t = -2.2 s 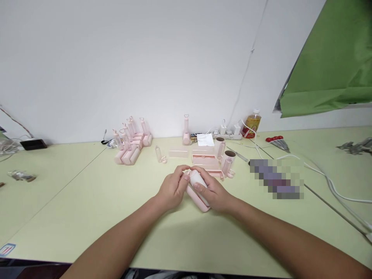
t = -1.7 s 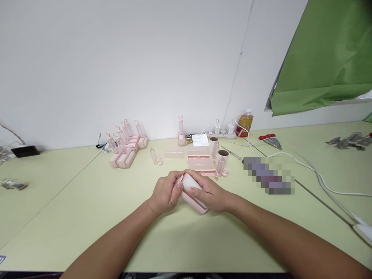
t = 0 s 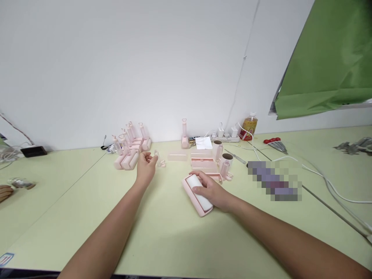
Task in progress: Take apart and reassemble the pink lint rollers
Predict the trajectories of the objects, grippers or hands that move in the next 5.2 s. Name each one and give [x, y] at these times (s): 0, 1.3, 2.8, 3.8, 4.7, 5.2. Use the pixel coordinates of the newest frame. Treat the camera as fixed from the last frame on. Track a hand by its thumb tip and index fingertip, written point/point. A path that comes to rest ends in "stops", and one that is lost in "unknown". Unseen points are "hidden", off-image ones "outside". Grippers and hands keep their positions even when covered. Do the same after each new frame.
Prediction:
pink lint roller housing with white roll: [198, 195] [205, 184] [202, 190] [201, 220] [229, 225] [227, 223]
clear pink handle tube: [156, 157] [181, 182] [184, 191] [192, 190] [197, 189] [199, 188]
pink handle cap with loop: [163, 164] [163, 164] [163, 164] [163, 164] [185, 176] [190, 182]
left hand: [158, 156]/[153, 156] [185, 184]/[185, 189] [191, 195]/[190, 196] [192, 185]/[189, 182] [187, 175]/[183, 178] [191, 180]/[188, 184]
right hand: [192, 189]/[189, 176] [201, 178]/[200, 164] [197, 184]/[200, 170] [188, 196]/[185, 193] [198, 194]/[199, 196] [198, 193]/[201, 194]

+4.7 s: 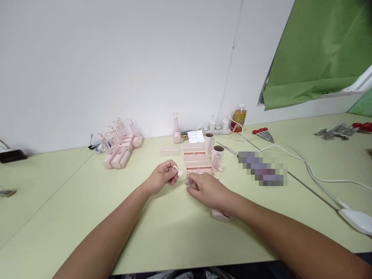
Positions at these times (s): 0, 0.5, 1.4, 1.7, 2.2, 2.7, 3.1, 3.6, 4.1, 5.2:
pink lint roller housing with white roll: [220, 215] [223, 211] [227, 213] [229, 213] [227, 192] [235, 217] [227, 214] [225, 212] [206, 194] [164, 175]
clear pink handle tube: [189, 183] [192, 181] hidden hidden hidden hidden hidden hidden [201, 179] [192, 174]
pink handle cap with loop: [177, 171] [183, 177] [184, 188] [184, 186] [184, 188] [187, 192] [186, 189] [186, 181] [201, 166] [213, 173]
translucent pink roller cover: [170, 153] [170, 153] [170, 153] [170, 153] [170, 153] [170, 153] [170, 153] [174, 150] [165, 164] [165, 172]
left hand: [179, 170]/[175, 173] [182, 175]/[180, 178] [188, 190]/[179, 203] [191, 187]/[176, 197] [189, 186]/[173, 198] [192, 197]/[180, 202] [189, 184]/[175, 193] [172, 152]/[171, 145] [165, 165]/[161, 162] [167, 169]/[171, 162]
right hand: [190, 188]/[192, 189] [191, 187]/[194, 188] [194, 194]/[194, 196] [193, 193]/[195, 196] [193, 195]/[193, 195] [195, 202]/[199, 204] [194, 195]/[195, 198] [188, 189]/[196, 192] [191, 170]/[196, 181] [194, 172]/[192, 168]

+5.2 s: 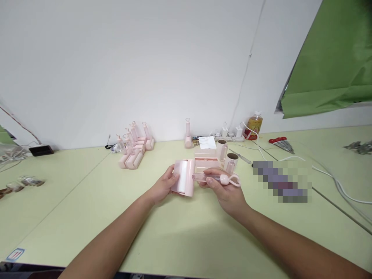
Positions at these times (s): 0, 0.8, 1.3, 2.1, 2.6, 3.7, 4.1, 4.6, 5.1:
pink lint roller housing with white roll: [185, 177] [188, 181] [161, 163] [146, 151] stops
clear pink handle tube: [208, 179] [206, 177] [165, 148] [146, 132] [144, 135] stops
pink handle cap with loop: [228, 180] [225, 176] [166, 135] [144, 124] hidden hidden hidden hidden hidden
left hand: [179, 172]/[183, 165] [190, 196]/[192, 171] [165, 168]/[161, 159] [148, 158]/[141, 156] [164, 153]/[158, 150] [216, 145]/[219, 144] [215, 141]/[214, 141] [217, 144]/[218, 145] [220, 155]/[228, 154]
right hand: [207, 177]/[205, 173] [206, 174]/[201, 171] [198, 188]/[191, 180] [193, 198]/[186, 191] [190, 201]/[184, 196] [190, 211]/[182, 206] stops

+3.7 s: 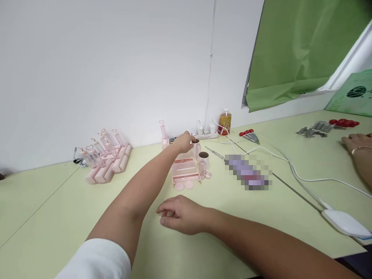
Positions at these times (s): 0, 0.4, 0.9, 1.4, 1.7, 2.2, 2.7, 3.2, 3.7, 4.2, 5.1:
white lint roll with cardboard core: [203, 162] [203, 162] [203, 162] [203, 162] [204, 161] [198, 146] [152, 197] [157, 198] stops
round pink end cap: [180, 186] [180, 186] [180, 186] [180, 186] [180, 186] [180, 186] [180, 193] [181, 201] [181, 202] [178, 192] [170, 188]
left hand: [192, 145]/[195, 143] [190, 141]/[190, 141] [193, 144]/[194, 144] [194, 155]/[202, 153] [197, 156]/[201, 157] [192, 142]/[194, 143] [158, 186]/[156, 185] [167, 206]/[164, 182] [167, 208]/[168, 193] [165, 208]/[166, 196] [167, 208]/[169, 194]
right hand: [163, 223]/[157, 218] [163, 221]/[157, 216] [164, 220]/[158, 216] [163, 220]/[157, 215] [164, 219]/[158, 214] [166, 215]/[161, 209] [183, 198]/[183, 197] [182, 204]/[179, 203] [184, 204]/[183, 204] [179, 194]/[181, 193] [171, 194]/[175, 193]

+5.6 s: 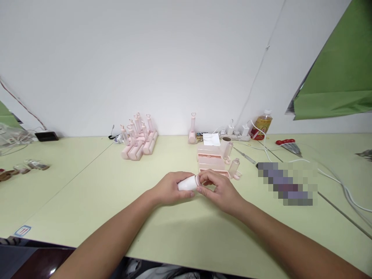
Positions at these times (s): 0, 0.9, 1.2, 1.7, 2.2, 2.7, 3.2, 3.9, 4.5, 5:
white lint roll with cardboard core: [187, 184] [180, 179] [180, 181] [178, 168] [187, 174] [195, 179] [195, 179] [195, 172] [182, 175] [191, 188]
pink lint roller housing: [213, 169] [213, 169] [213, 169] [213, 169] [213, 169] [213, 169] [213, 169] [213, 169] [210, 172] [211, 192]
round pink end cap: [198, 181] [184, 167] [177, 168] hidden hidden hidden hidden [187, 179] [179, 179] [193, 196]
round pink end cap: [216, 180] [216, 180] [212, 181] [205, 183] [209, 177] [211, 179] [211, 179] hidden hidden hidden
left hand: [195, 195]/[199, 182] [187, 177]/[183, 165] [183, 171]/[173, 167] [173, 157]/[165, 161] [181, 166]/[178, 168] [193, 176]/[190, 173] [197, 184]/[191, 173] [196, 186]/[193, 161] [187, 182]/[190, 167] [197, 205]/[196, 178]
right hand: [199, 187]/[202, 187] [218, 171]/[217, 174] [214, 186]/[215, 190] [209, 186]/[205, 187] [206, 177]/[210, 178] [210, 167]/[200, 170] [216, 163]/[201, 161] [200, 178]/[199, 166] [210, 174]/[208, 172] [211, 187]/[209, 189]

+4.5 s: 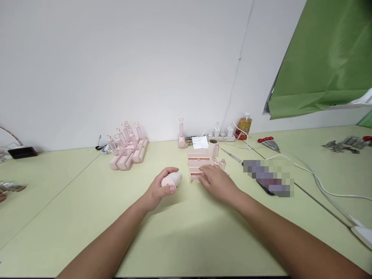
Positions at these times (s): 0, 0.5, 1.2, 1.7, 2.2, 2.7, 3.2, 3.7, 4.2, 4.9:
white lint roll with cardboard core: [172, 181] [182, 193] [192, 195] [194, 197] [190, 200] [192, 196] [189, 201] [190, 201] [192, 202] [195, 203]
pink lint roller housing: [201, 174] [203, 194] [200, 203] [201, 205] [197, 202] [201, 198] [199, 205] [199, 204] [201, 204] [205, 203]
round pink end cap: [169, 185] [185, 201] hidden hidden hidden hidden hidden hidden hidden hidden
left hand: [177, 188]/[180, 172] [189, 209]/[187, 182] [203, 227]/[198, 182] [203, 218]/[201, 186] [195, 220]/[199, 196] [197, 222]/[197, 178] [195, 232]/[200, 184] [196, 233]/[202, 200] [198, 234]/[204, 201] [201, 225]/[206, 201]
right hand: [200, 176]/[198, 175] [202, 189]/[201, 192] [190, 181]/[187, 178] [190, 179]/[190, 179] [191, 175]/[185, 179] [194, 174]/[191, 176] [190, 182]/[188, 183] [192, 178]/[189, 184] [192, 177]/[191, 184] [205, 174]/[191, 178]

